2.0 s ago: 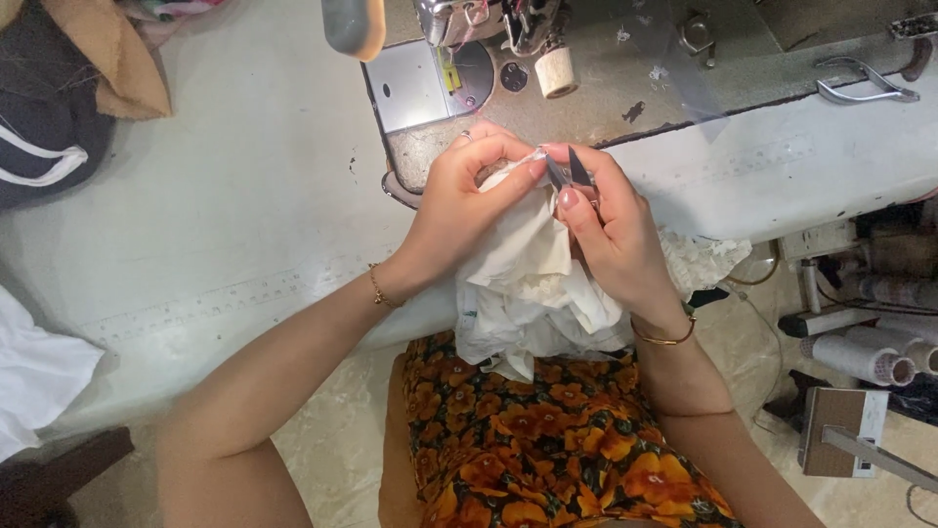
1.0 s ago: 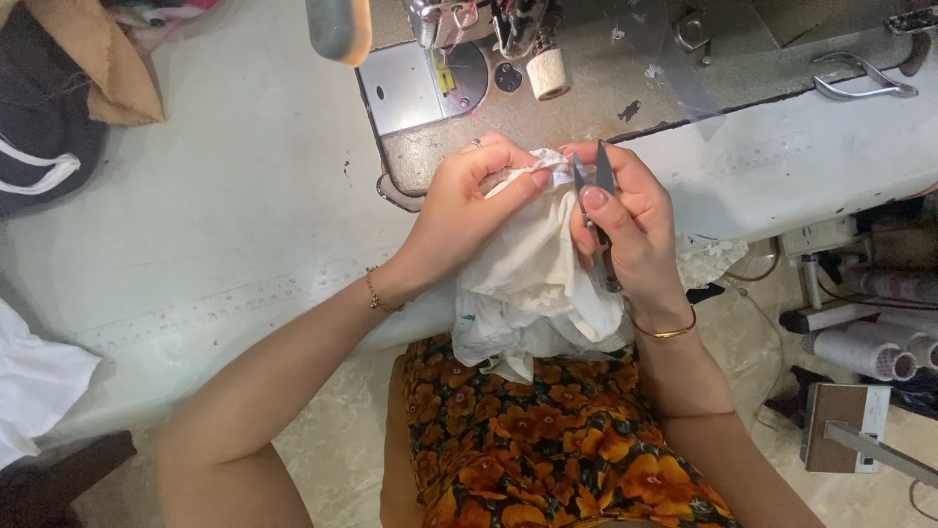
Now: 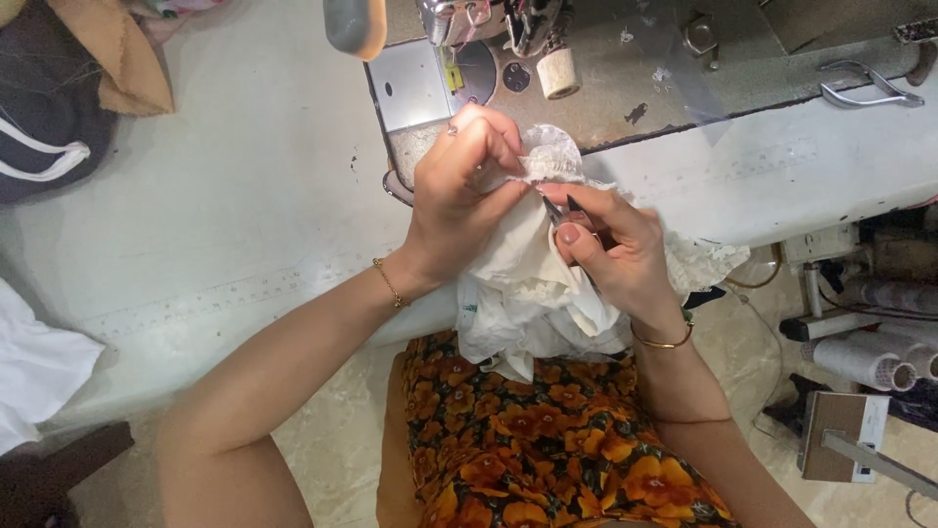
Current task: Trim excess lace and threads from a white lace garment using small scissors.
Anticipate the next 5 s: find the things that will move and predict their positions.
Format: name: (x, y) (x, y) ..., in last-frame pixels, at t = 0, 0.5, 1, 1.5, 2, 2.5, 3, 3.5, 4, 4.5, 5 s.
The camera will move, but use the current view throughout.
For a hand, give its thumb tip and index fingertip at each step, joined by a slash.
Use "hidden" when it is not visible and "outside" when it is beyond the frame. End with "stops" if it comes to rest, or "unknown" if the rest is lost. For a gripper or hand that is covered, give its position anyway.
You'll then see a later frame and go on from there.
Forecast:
white lace garment: (536, 267) (539, 265) (539, 263) (540, 263) (540, 271) (541, 269) (547, 271) (553, 274) (552, 277) (552, 286) (550, 289)
small metal thread snips: (575, 230) (576, 234) (584, 225) (592, 217) (600, 208) (616, 207) (622, 209) (630, 181) (613, 172) (624, 187) (621, 196)
left hand: (528, 177)/(502, 169) (521, 175)/(499, 171) (516, 170)/(492, 157) (521, 170)/(502, 152) (550, 179)/(551, 172) (549, 184)/(551, 177) (548, 184)/(546, 179) (550, 187)/(545, 181) (551, 199)/(549, 192) (558, 218)/(557, 213) (550, 217)/(542, 211)
right hand: (560, 227)/(551, 191) (547, 231)/(538, 195) (541, 220)/(519, 181) (542, 219)/(523, 183) (589, 188)/(575, 150) (613, 178)/(597, 143) (582, 220)/(590, 169) (577, 194)/(597, 160) (565, 183)/(573, 183) (585, 205)/(608, 217) (576, 223)/(572, 201)

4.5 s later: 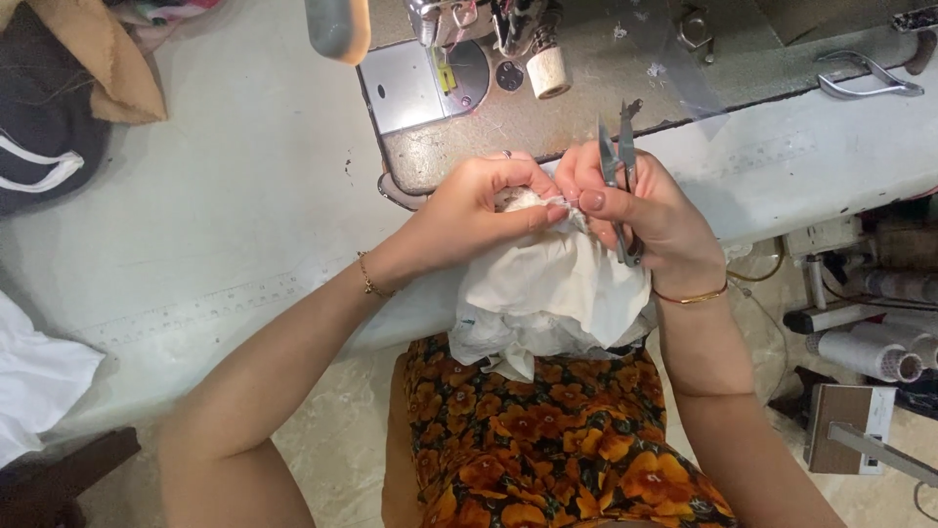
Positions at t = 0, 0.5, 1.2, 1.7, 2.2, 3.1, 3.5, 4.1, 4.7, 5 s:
white lace garment: (551, 285) (549, 287) (551, 290) (560, 287) (574, 274) (613, 261) (627, 276) (577, 281) (561, 278) (564, 282)
small metal thread snips: (621, 185) (619, 193) (618, 211) (634, 217) (660, 175) (812, 162) (792, 160) (699, 138) (663, 173) (684, 165)
left hand: (556, 216)/(555, 211) (548, 216)/(541, 209) (550, 223)/(544, 212) (544, 221)/(548, 205) (554, 240)/(547, 183) (513, 164)/(509, 138) (529, 176)/(517, 157) (593, 208)/(606, 179) (594, 209)/(599, 196) (615, 210)/(607, 223)
right hand: (582, 203)/(606, 215) (574, 221)/(571, 199) (560, 246)/(600, 247) (585, 248)/(574, 229) (655, 182)/(651, 190) (823, 159)/(827, 189) (807, 128)/(786, 166) (687, 131)/(689, 164) (596, 211)/(642, 211) (641, 185)/(682, 190)

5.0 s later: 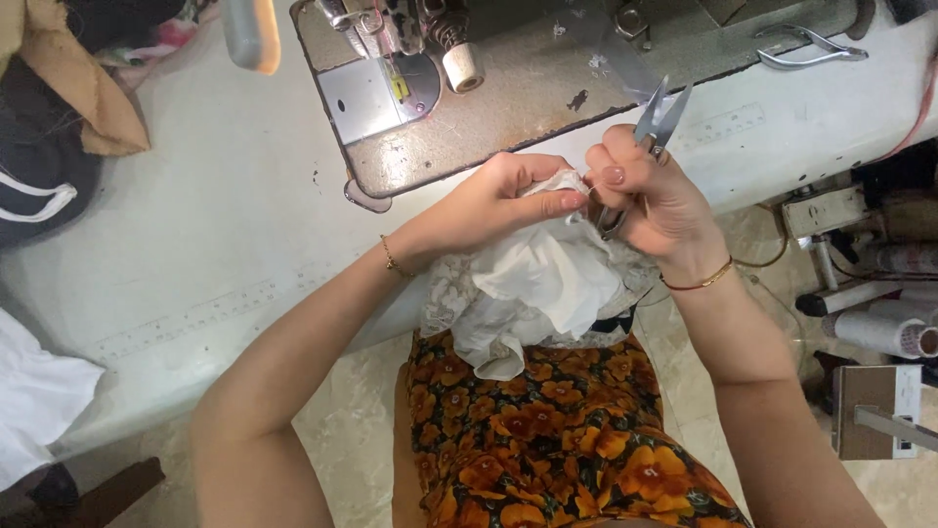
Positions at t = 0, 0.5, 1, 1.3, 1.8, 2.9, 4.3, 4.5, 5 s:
white lace garment: (538, 279) (534, 283) (537, 283) (535, 285) (531, 287) (519, 289) (518, 280) (513, 277) (531, 255)
small metal thread snips: (645, 153) (681, 143) (707, 132) (707, 146) (733, 204) (729, 83) (730, 151) (635, 216) (650, 201)
left hand: (577, 203)/(576, 217) (572, 218)/(577, 226) (567, 220)/(579, 222) (570, 210)/(586, 207) (568, 214)/(577, 218) (550, 199)/(553, 209) (522, 209)/(531, 170) (523, 189)/(526, 155) (493, 144)/(504, 123)
right hand: (603, 177)/(648, 178) (680, 131)/(706, 152) (653, 119)/(684, 133) (679, 123)/(694, 139) (710, 216)/(677, 232) (731, 73)/(725, 39) (683, 128)/(688, 86) (585, 216)/(589, 177) (602, 193)/(608, 185)

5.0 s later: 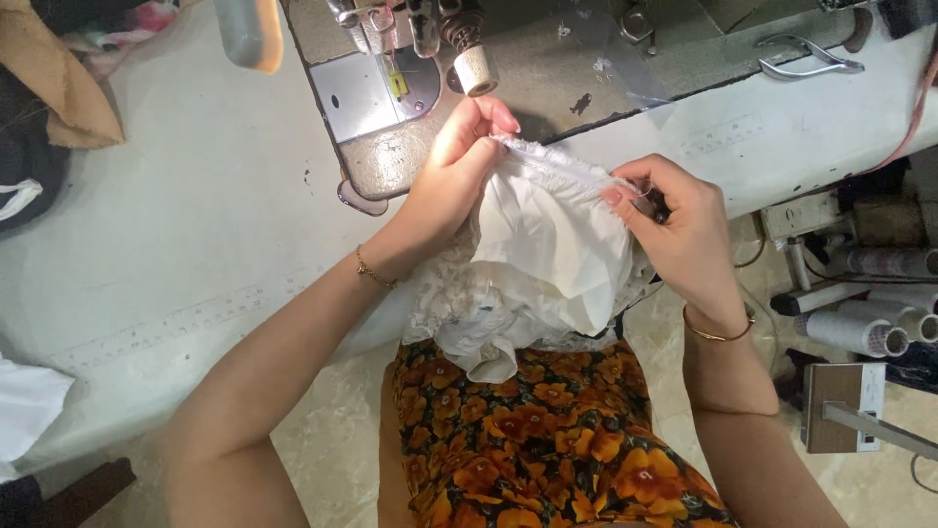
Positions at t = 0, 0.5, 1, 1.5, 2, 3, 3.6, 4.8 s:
white lace garment: (535, 257) (531, 270) stops
small metal thread snips: (655, 204) (657, 178) (668, 169) (640, 183) (617, 160) (592, 192) stops
left hand: (498, 145)/(509, 123) (538, 187)/(547, 185) (533, 167)/(546, 171) (526, 149)/(541, 168) (542, 175)/(551, 175) (539, 170)/(556, 171) stops
right hand: (607, 196)/(613, 188) (610, 171)/(619, 166) (615, 185)/(633, 121) (609, 182)/(606, 163) (575, 166)/(585, 169) (572, 198)/(572, 152) stops

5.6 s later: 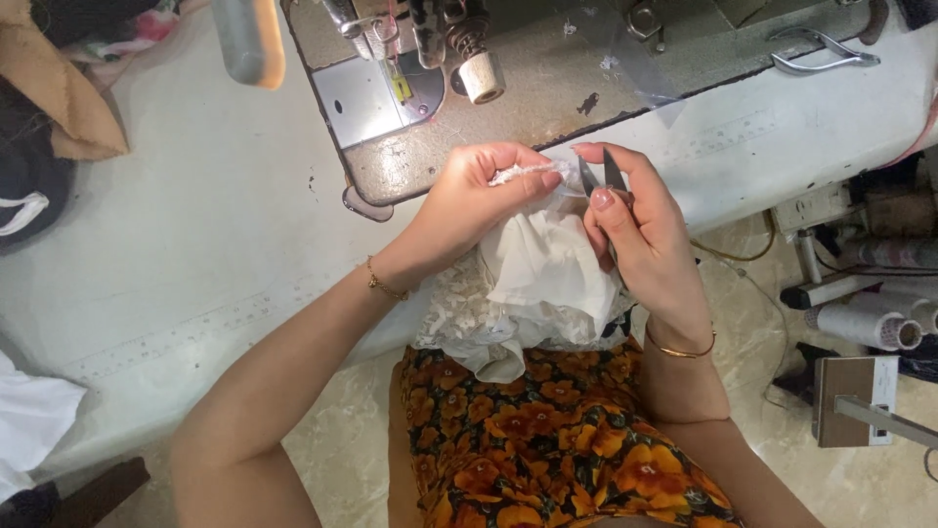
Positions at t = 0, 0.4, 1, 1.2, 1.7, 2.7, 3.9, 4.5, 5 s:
small metal thread snips: (611, 202) (665, 179) (662, 167) (674, 163) (676, 164) (627, 173) (711, 151) (755, 141) (887, 162)
left hand: (548, 179)/(558, 182) (543, 185)/(550, 187) (546, 185)/(554, 190) (545, 185)/(552, 191) (547, 188)/(552, 194) (550, 193)/(551, 198) (559, 205)/(559, 210) (554, 185)/(571, 199) (542, 169)/(555, 186)
right hand: (594, 193)/(579, 160) (662, 155)/(657, 116) (607, 168)/(613, 172) (634, 151)/(636, 156) (622, 160)/(633, 166) (573, 180)/(578, 178) (685, 129)/(677, 143) (777, 98)/(759, 123) outside/(931, 97)

